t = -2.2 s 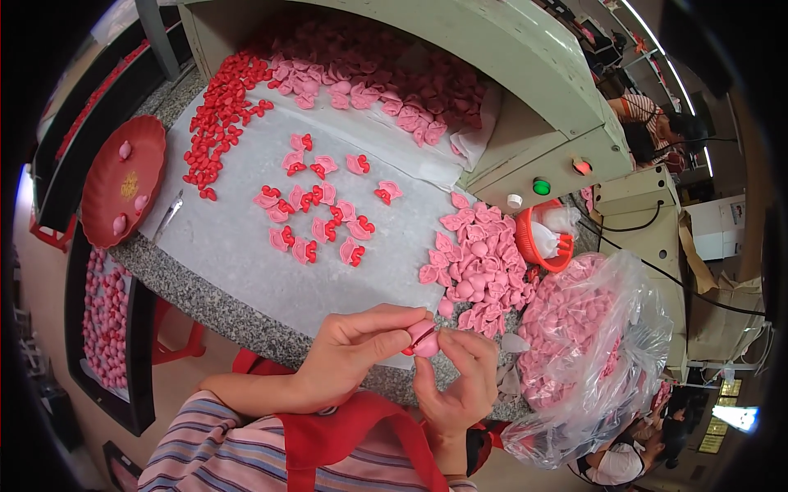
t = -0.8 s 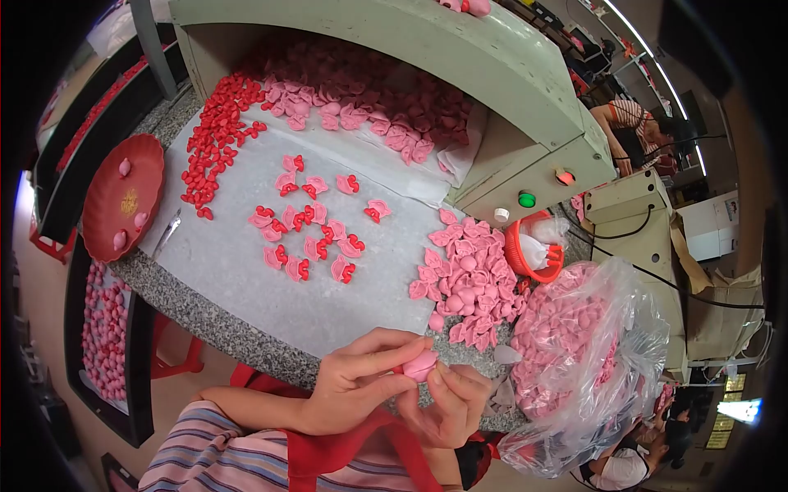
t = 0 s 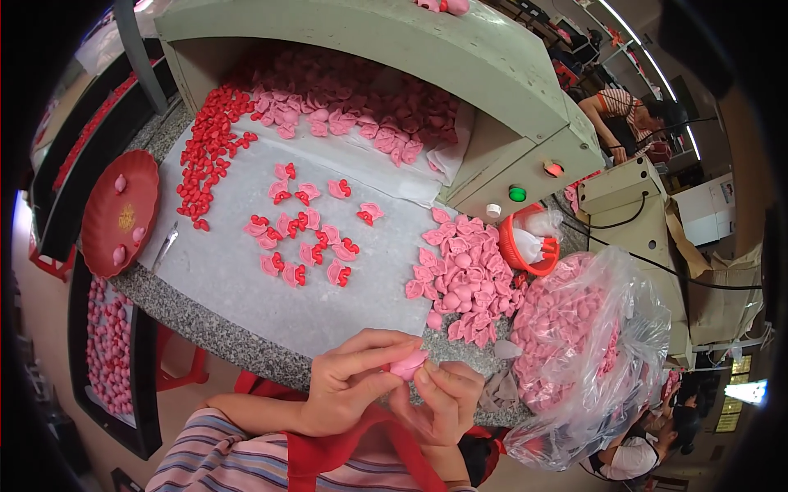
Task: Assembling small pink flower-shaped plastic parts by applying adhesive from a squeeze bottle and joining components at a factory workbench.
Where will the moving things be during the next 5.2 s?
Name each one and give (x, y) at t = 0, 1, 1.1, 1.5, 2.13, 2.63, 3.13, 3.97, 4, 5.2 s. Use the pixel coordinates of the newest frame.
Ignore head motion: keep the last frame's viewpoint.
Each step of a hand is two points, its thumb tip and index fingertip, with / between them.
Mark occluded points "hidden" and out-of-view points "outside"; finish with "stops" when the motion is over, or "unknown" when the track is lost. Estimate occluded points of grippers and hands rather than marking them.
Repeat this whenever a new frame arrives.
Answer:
pink plastic toy body with red feet: (408, 364) (410, 364) (408, 363) (405, 358) (405, 357) (406, 359) (406, 360) (402, 342) (401, 342) (393, 351)
left hand: (396, 378)/(412, 346) (398, 381)/(408, 363) (397, 380)/(405, 363) (390, 368)/(400, 349) (388, 366)/(398, 354) (396, 377)/(396, 341) (401, 379)/(412, 340) (390, 353)/(408, 328) (391, 355)/(408, 329) (392, 372)/(403, 338)
right hand: (402, 374)/(418, 369) (401, 373)/(417, 372) (399, 373)/(417, 371) (401, 377)/(428, 355) (400, 379)/(421, 359) (400, 377)/(419, 351) (410, 371)/(422, 355) (402, 359)/(423, 345) (403, 360)/(423, 346) (403, 362)/(416, 346)

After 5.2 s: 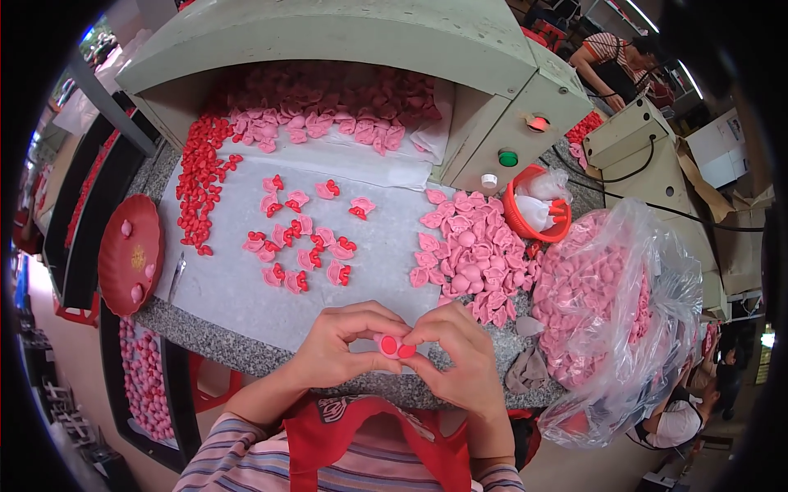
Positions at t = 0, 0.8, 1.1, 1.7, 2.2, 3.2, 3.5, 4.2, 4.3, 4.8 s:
pink plastic toy body with red feet: (394, 346) (385, 348) (388, 350) (382, 345) (416, 359) (402, 348) (405, 352) (404, 349) (409, 346) (414, 355)
gray wiping cloth: (527, 368) (527, 368) (527, 368) (527, 368) (441, 347) (455, 339) (465, 345) stops
left hand: (397, 368)/(403, 331) (389, 376)/(393, 337) (391, 377)/(394, 338) (388, 370)/(392, 332) (415, 381)/(423, 353) (410, 373)/(411, 335) (411, 374)/(413, 340) (409, 372)/(415, 337) (414, 370)/(419, 336) (416, 377)/(422, 339)
right hand: (407, 356)/(414, 338) (403, 359)/(413, 351) (398, 361)/(415, 351) (477, 363)/(498, 355) (435, 380)/(447, 369) (460, 353)/(466, 346) (437, 365)/(444, 352) (413, 362)/(422, 351) (418, 361)/(427, 351) (385, 397)/(412, 311)

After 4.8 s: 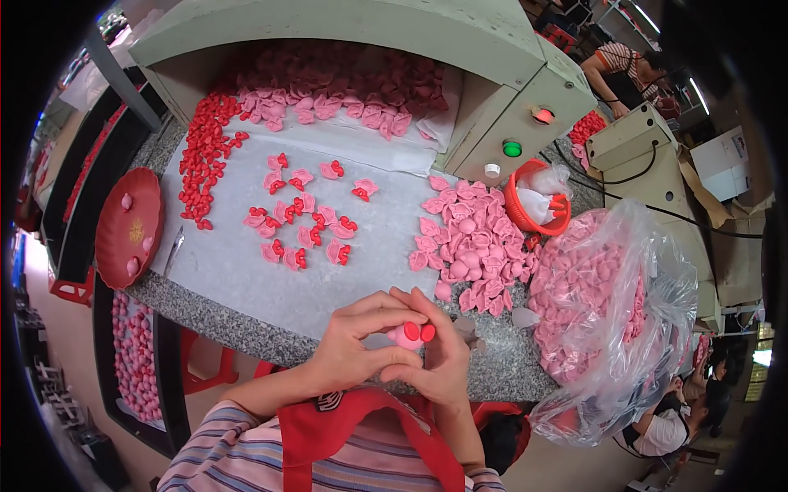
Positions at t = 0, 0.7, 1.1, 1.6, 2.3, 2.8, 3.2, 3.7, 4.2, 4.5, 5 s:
pink plastic toy body with red feet: (411, 335) (419, 344) (406, 329) (404, 336) (409, 348) (406, 337) (405, 343) (402, 339) (400, 330) stops
gray wiping cloth: (464, 328) (464, 328) (456, 336) (448, 343) (432, 349) (490, 330) stops
left hand: (412, 358)/(420, 319) (410, 353)/(427, 331) (409, 351)/(416, 316) (411, 357)/(417, 319) (406, 354)/(420, 326) (401, 360)/(421, 321) (397, 363)/(413, 321) (394, 356)/(408, 318) (386, 334)/(408, 310) stops
right hand: (379, 377)/(411, 291) (396, 383)/(407, 309) (407, 360)/(433, 304) (450, 351)/(454, 342) (429, 344)/(432, 333) (504, 348)/(503, 333) (409, 366)/(423, 345) (411, 358)/(422, 341) (403, 344)/(400, 297) (397, 337)/(397, 297) (398, 339)/(400, 299)

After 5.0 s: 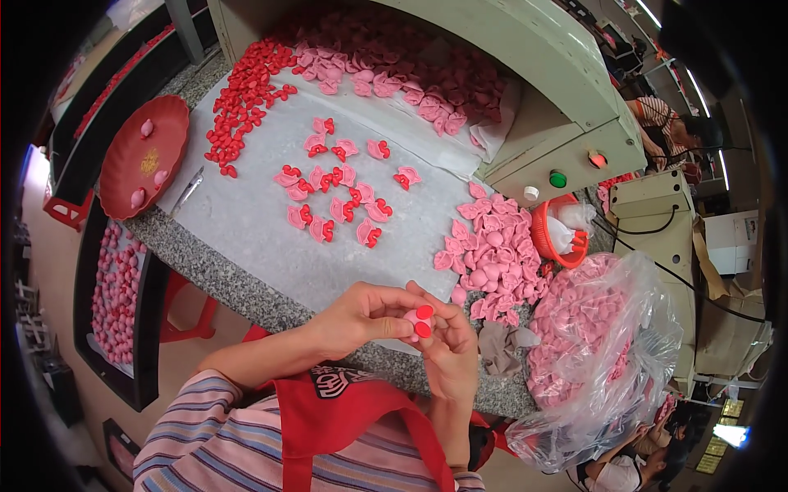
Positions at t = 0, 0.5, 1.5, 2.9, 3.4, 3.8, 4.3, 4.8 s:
pink plastic toy body with red feet: (419, 323) (420, 357) (423, 331) (408, 308) (422, 345) (403, 367) (368, 390) (355, 395)
gray wiping cloth: (500, 347) (500, 347) (500, 347) (500, 347) (482, 349) (428, 340) (391, 376) (510, 371)
left hand: (412, 327)/(432, 307) (408, 349)/(432, 321) (407, 332)/(413, 324) (394, 285)/(421, 283) (416, 317)/(443, 332) (404, 342)/(406, 355) (360, 363)/(380, 381) (336, 370)/(376, 379)
right hand: (417, 334)/(426, 294) (409, 357)/(432, 313) (404, 340)/(425, 310) (440, 336)/(465, 322) (483, 353)/(492, 344) (418, 362)/(425, 352) (396, 387)/(395, 386) (507, 388)/(517, 382)

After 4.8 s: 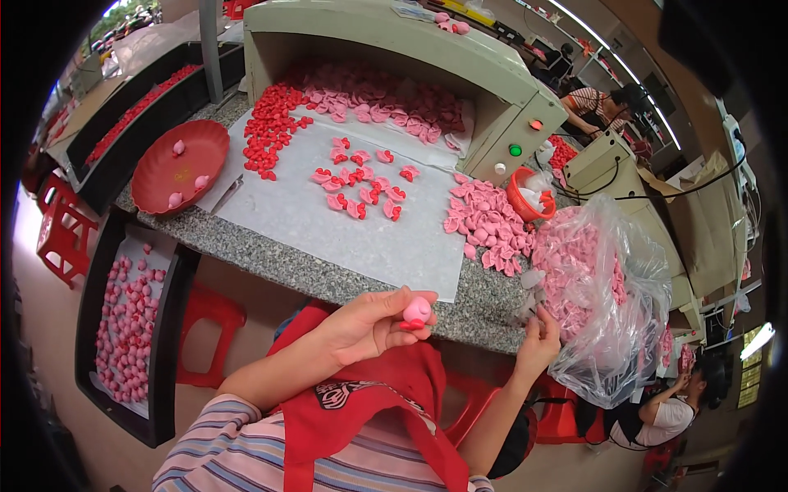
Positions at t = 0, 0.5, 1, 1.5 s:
pink plastic toy body with red feet: (416, 312) (433, 284) (402, 218) (392, 188)
left hand: (399, 283)/(430, 297) (425, 300)/(433, 264) (381, 218)/(395, 203) (367, 182)/(385, 172)
right hand: (533, 317)/(539, 309) (426, 301)/(441, 270) (402, 234)/(418, 213) (387, 206)/(404, 188)

